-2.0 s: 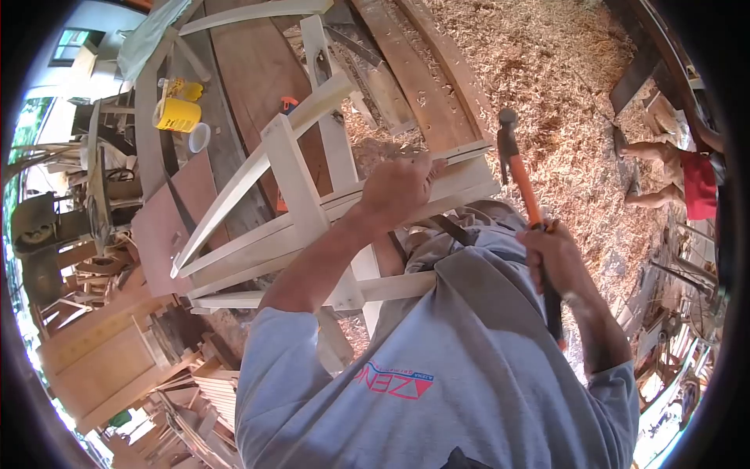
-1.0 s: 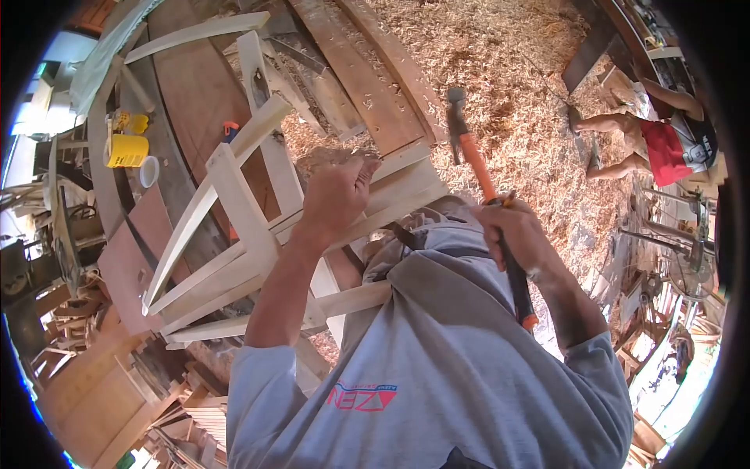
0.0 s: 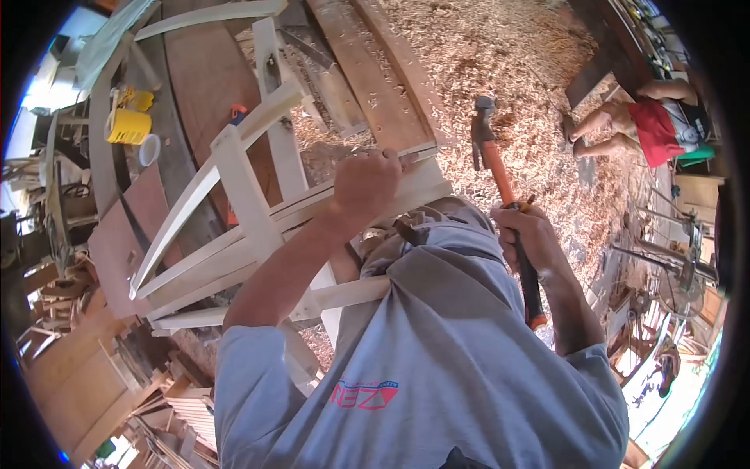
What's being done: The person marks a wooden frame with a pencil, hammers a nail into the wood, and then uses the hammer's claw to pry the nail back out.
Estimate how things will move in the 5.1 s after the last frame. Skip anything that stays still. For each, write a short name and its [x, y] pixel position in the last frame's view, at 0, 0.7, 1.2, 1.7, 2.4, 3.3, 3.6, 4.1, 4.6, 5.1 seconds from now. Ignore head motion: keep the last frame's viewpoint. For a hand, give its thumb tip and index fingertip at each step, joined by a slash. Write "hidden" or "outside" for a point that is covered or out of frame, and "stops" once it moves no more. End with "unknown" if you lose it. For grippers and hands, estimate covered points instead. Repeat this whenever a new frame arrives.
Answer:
orange and black claw hammer: [509, 202] [500, 203] [508, 202] [487, 214] [463, 221] [483, 215] [507, 205] [513, 202] [497, 195] [489, 183]
pale wooden frame with crossbar: [264, 234] [268, 235] [265, 233] [263, 233] [262, 234] [257, 233] [259, 234] [256, 241] [249, 229] [249, 232]
yellow pencil: [529, 203] [515, 206] [523, 207] hidden hidden [483, 206] [502, 202] [534, 196] [511, 187] [502, 180]
left hand: [410, 159]/[383, 166] [412, 154]/[386, 164] [403, 162]/[386, 165] [412, 155]/[384, 166] [411, 153]/[382, 161] [404, 154]/[378, 161] [408, 164]/[389, 156] [331, 194]/[338, 174] [311, 189]/[297, 193] [304, 195]/[299, 197]
right hand: [498, 206]/[511, 230] [487, 209]/[503, 234] [493, 208]/[502, 230] [474, 216]/[480, 233] [448, 225]/[449, 242] [459, 226]/[461, 247] [492, 202]/[501, 222] [501, 198]/[512, 218] [479, 194]/[491, 214] [467, 191]/[474, 210]

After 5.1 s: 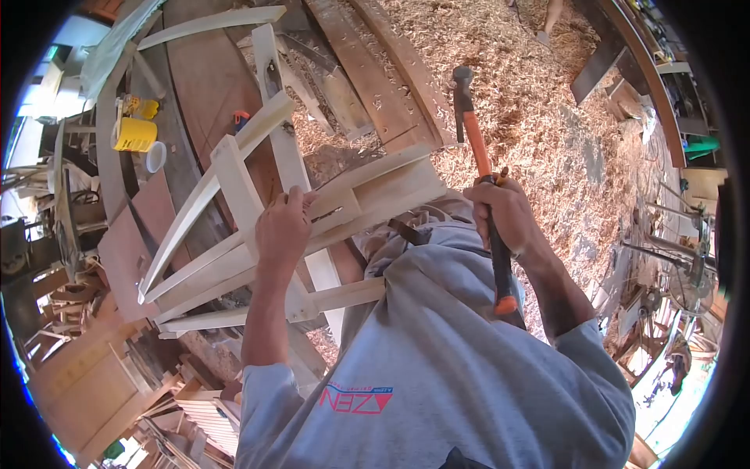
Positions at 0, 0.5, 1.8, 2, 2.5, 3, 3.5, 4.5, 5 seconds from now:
orange and black claw hammer: [486, 179] [463, 114] [219, 86] stops
pale wooden frame with crossbar: [252, 234] [256, 245] [269, 254] [262, 250] [255, 258] [229, 273] [234, 268] [199, 284] [159, 344]
yellow pencil: [502, 176] hidden [326, 184] [330, 189] [357, 167] [351, 172] [309, 178] [226, 232] [153, 238]
metal nail: hidden hidden hidden hidden hidden hidden hidden [200, 239] [123, 297]
left hand: [305, 198]/[301, 199] [301, 211]/[301, 203] [292, 249]/[260, 266] [290, 257]/[260, 266] [289, 264]/[255, 262] [266, 286]/[237, 288] [270, 284]/[238, 285] [228, 318]/[201, 295] [172, 378]/[159, 340]
right hand: [466, 188]/[474, 208] [456, 132]/[466, 138] [308, 198]/[312, 184] [314, 201]/[317, 192] [331, 181]/[343, 182] [317, 190]/[321, 191] [290, 203]/[308, 200] [193, 252]/[205, 259] [117, 267]/[137, 283]

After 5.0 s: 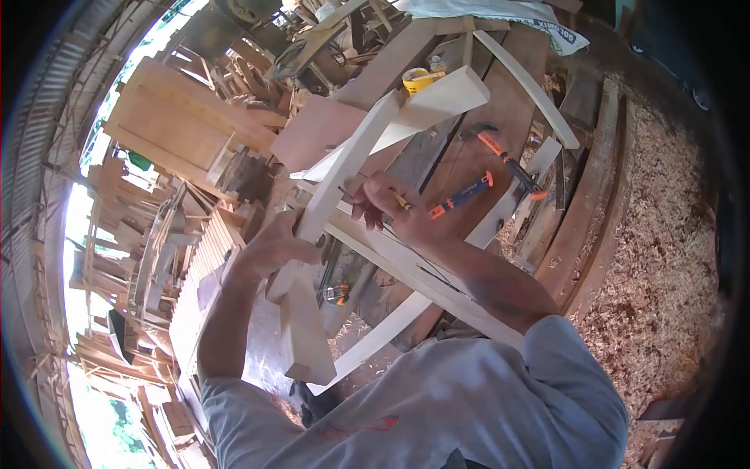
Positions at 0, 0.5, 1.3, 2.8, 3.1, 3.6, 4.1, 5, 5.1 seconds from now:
orange and black claw hammer: [506, 158] [505, 157] [541, 247] [484, 260] [407, 247] [410, 244] [411, 246] [475, 191] [483, 196]
pale wooden frame with crossbar: [316, 223] [333, 210] [338, 213] [321, 210] [323, 209] [318, 204] [320, 203] [329, 205] [333, 203]
yellow pencil: [401, 200] [455, 232] [533, 283] hidden [424, 283] [427, 280] [428, 278] [488, 174] [442, 207]
metal nail: [347, 192] [354, 189] [363, 184] hidden hidden hidden hidden [347, 198] [350, 198]
left hand: [316, 254]/[325, 226] [328, 257]/[331, 218] [334, 245]/[340, 194] [317, 237]/[332, 191] [319, 244]/[327, 198] [315, 231]/[322, 187] [318, 238]/[325, 193] [324, 254]/[327, 212] [327, 253]/[329, 213]
right hand: [367, 182]/[361, 198] [498, 160]/[510, 150] [508, 248]/[518, 253] [456, 262]/[439, 269] [398, 260]/[403, 274] [406, 253]/[411, 269] [408, 251]/[409, 261] [464, 189]/[473, 181] [419, 207]/[421, 197]

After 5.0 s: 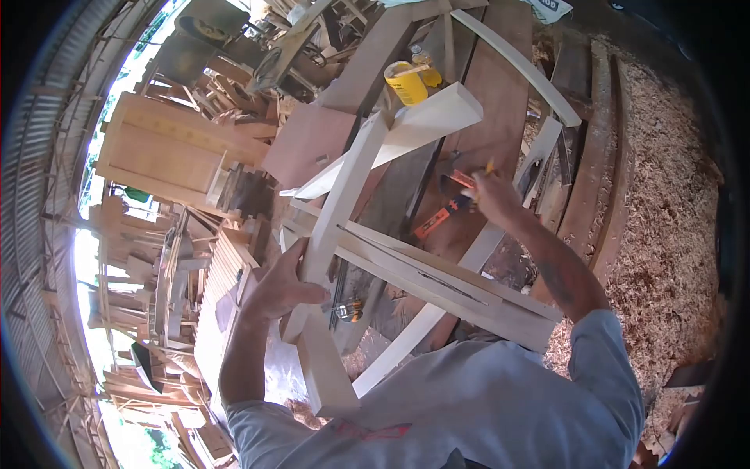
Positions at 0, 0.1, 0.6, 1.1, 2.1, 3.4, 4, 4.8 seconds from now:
pale wooden frame with crossbar: [325, 238] [328, 235] [327, 233] [329, 235] [334, 234] [378, 262] [381, 257] [377, 263]
yellow pencil: [490, 169] [446, 217] [401, 244] [404, 244] [423, 235] [464, 276] [466, 267] [469, 255]
metal nail: [342, 227] [346, 226] [345, 225] [348, 225] [352, 222] [398, 252] stops
left hand: [327, 293]/[325, 243] [330, 292]/[327, 244] [328, 289]/[325, 240] [329, 291]/[326, 240] [337, 270]/[333, 242] [381, 292]/[370, 263] stops
right hand: [466, 189]/[475, 179] [421, 222]/[422, 209] [377, 246]/[375, 236] [386, 244]/[382, 230] [402, 236]/[400, 225] [451, 283]/[453, 277] [522, 284]/[532, 291] [460, 239]/[457, 229]

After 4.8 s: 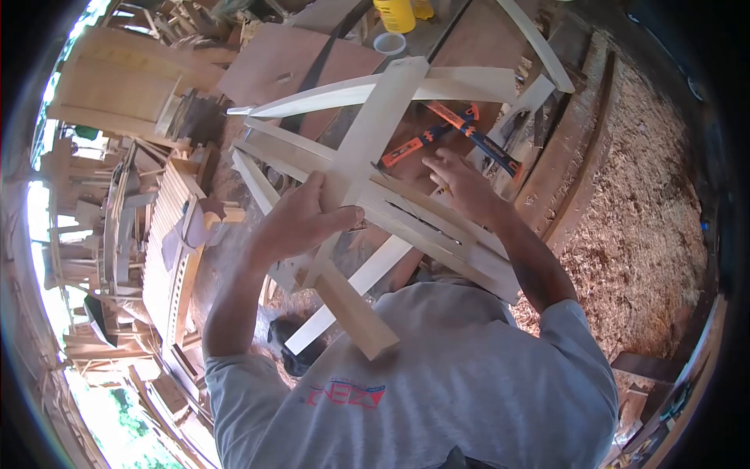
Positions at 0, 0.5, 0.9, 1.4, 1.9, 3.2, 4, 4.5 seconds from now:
orange and black claw hammer: [471, 132] [471, 132] [471, 132] [471, 132] [471, 132] [491, 200] [489, 228] [482, 222]
pale wooden frame with crossbar: [347, 183] [356, 171] [359, 164] [359, 159] [366, 156] [368, 154] [365, 152] [370, 161]
yellow pencil: [446, 190] [437, 193] [429, 196] [415, 200] [413, 195] [508, 173] [497, 262] [489, 263]
metal nail: [377, 168] [381, 161] [385, 160] [381, 158] [384, 155] [385, 150] [380, 150] [387, 170]
left hand: [356, 211]/[334, 186] [362, 204]/[344, 141] [358, 194]/[355, 132] [361, 181]/[362, 129] [375, 165]/[392, 144] [379, 153]/[379, 142] [374, 153]/[372, 143] [372, 168]/[379, 157]
right hand: [439, 171]/[435, 160] [430, 172]/[428, 168] [411, 173]/[416, 160] [393, 173]/[406, 166] [389, 175]/[404, 164] [487, 173]/[478, 168] [475, 232]/[499, 196] [471, 234]/[495, 195]

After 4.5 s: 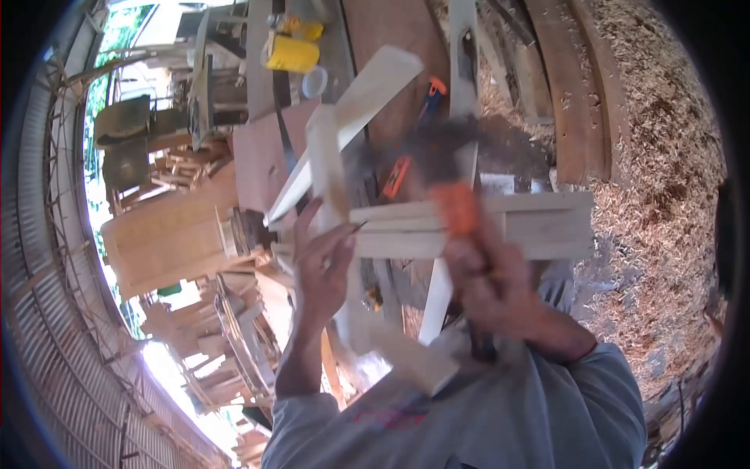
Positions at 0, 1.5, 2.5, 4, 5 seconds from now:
orange and black claw hammer: [464, 229] [458, 262] [512, 254] [438, 266] [498, 234]
pale wooden frame with crossbar: [337, 232] [347, 238] [353, 238] [349, 240] [369, 235]
yellow pencil: [496, 274] hidden hidden hidden [455, 200]
metal nail: [359, 226] [356, 232] [363, 227] [359, 225] [391, 235]
left hand: [343, 237]/[344, 222] [329, 216]/[350, 212] [333, 209]/[358, 210] [332, 207]/[350, 201] [401, 247]/[355, 194]
right hand: [456, 253]/[459, 188] [463, 269]/[465, 220] [495, 262]/[499, 222] [437, 272]/[443, 233] [444, 249]/[439, 223]

